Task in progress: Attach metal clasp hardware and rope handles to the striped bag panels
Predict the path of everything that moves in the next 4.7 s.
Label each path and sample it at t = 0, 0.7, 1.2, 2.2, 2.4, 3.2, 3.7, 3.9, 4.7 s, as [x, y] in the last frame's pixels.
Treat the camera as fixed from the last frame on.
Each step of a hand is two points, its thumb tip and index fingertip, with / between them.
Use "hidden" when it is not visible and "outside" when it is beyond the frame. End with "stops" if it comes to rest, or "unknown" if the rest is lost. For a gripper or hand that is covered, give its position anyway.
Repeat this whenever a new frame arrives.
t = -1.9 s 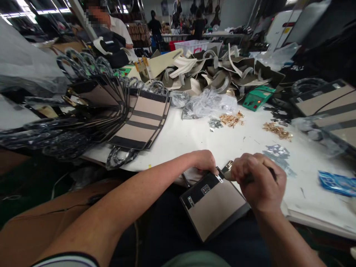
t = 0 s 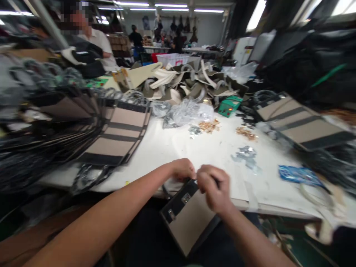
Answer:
striped beige and black bag panel: [192, 217] [207, 200] [205, 200] [204, 201] [205, 202] [204, 204] [204, 207] [205, 204] [194, 213]
wooden-handled hand tool: [207, 182] [300, 166] [296, 167] [293, 195] [286, 199] [285, 200] [285, 200] [285, 200] hidden
blue printed packet: [299, 175] [289, 170] [298, 175] [282, 169] [279, 173] [278, 174] [279, 174] [280, 175] [293, 170]
left hand: [194, 181]/[187, 180] [204, 176]/[190, 177] [204, 177]/[191, 177] [203, 176]/[188, 176] [203, 176]/[189, 176] [204, 176]/[190, 177] [204, 176]/[189, 177] [204, 176]/[189, 176] [198, 182]/[189, 180]
right hand: [195, 175]/[200, 189] [297, 174]/[289, 162] [293, 172]/[290, 168] [279, 171]/[283, 175] [273, 172]/[277, 175] [272, 174]/[277, 176] stops

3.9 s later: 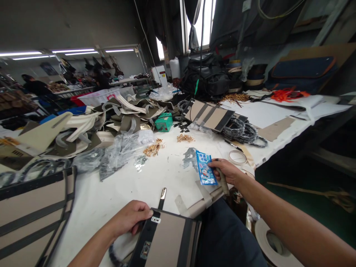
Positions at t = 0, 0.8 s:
striped beige and black bag panel: [169, 241] [160, 265]
blue printed packet: [205, 168] [209, 159]
left hand: [155, 212]/[146, 221] [152, 223]/[146, 226]

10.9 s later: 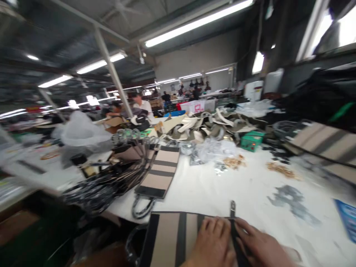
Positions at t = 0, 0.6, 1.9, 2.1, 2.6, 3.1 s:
striped beige and black bag panel: [190, 241] [194, 234] [191, 231] [192, 237] [195, 256] [197, 258]
left hand: [241, 259]/[234, 225] [232, 248]/[234, 224] [231, 250]/[232, 222] [232, 249]/[232, 223] [238, 257]/[236, 227] [241, 258]/[234, 225]
right hand: [246, 249]/[230, 234] [289, 207]/[286, 207] [286, 203]/[283, 200] [287, 204]/[285, 202] [291, 210]/[288, 210] [241, 227]/[241, 231]

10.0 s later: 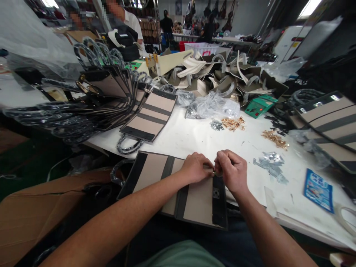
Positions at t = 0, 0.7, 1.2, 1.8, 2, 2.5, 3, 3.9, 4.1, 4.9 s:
wooden-handled hand tool: [219, 168] [228, 165] [218, 167] [218, 168] [216, 170] [221, 167] [225, 170] [224, 170] [224, 171] [223, 168]
left hand: [213, 174]/[213, 169] [214, 173]/[206, 169] [215, 172]/[207, 170] [214, 172]/[206, 169] [211, 171]/[207, 170] [211, 171]/[207, 170] [212, 170]/[207, 169] [217, 236]/[219, 202] [205, 231]/[218, 202] [203, 227]/[221, 200]
right hand: [219, 153]/[220, 167] [240, 147]/[238, 165] [227, 152]/[226, 168] [210, 158]/[215, 174] [227, 153]/[228, 169] [229, 155]/[230, 171] [233, 154]/[235, 170] [222, 155]/[224, 169] [222, 154]/[224, 168] [219, 153]/[222, 167]

